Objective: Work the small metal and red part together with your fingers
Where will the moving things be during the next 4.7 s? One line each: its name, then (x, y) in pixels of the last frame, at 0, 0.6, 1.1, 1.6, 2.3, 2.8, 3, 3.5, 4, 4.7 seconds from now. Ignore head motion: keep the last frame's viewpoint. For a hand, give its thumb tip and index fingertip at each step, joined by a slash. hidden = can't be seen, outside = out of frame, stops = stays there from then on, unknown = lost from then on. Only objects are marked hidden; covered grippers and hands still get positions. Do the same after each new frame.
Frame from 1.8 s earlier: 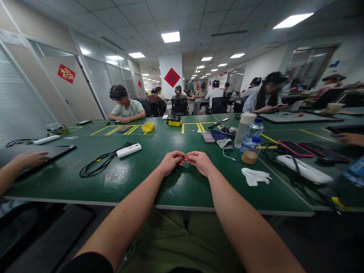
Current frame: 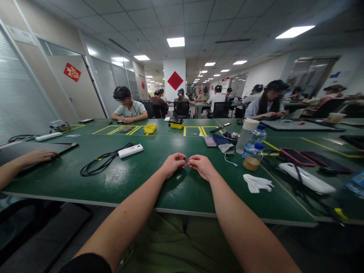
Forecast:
right hand: (188, 162)/(190, 160) (189, 162)/(190, 159) (189, 160)/(190, 160) (189, 163)/(189, 159) (189, 163)/(189, 159) (188, 162)/(191, 159) (188, 162)/(189, 159) (186, 165)/(187, 161) (185, 165)/(183, 159) (185, 163)/(185, 153)

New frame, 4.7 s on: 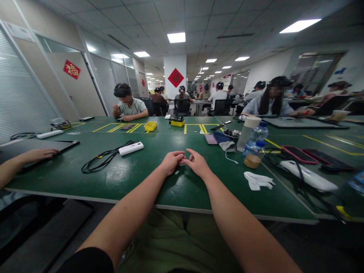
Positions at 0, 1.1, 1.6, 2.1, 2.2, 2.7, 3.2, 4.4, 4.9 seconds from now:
small metal and red part: (184, 159) hidden hidden hidden hidden (193, 162) (189, 160) stops
left hand: (185, 156)/(186, 154) (179, 159)/(177, 159) (134, 158)/(132, 160) (131, 146)/(140, 150) (142, 145)/(150, 149) (191, 157)/(194, 154) (188, 165)/(193, 159) (187, 163)/(189, 158) (187, 159)/(188, 156)
right hand: (185, 161)/(185, 151) (188, 158)/(187, 154) (188, 158)/(187, 155) (188, 158)/(187, 156) (188, 158)/(187, 156) (196, 160)/(194, 161) (191, 164)/(191, 165) (191, 157)/(192, 156) (192, 158)/(192, 157)

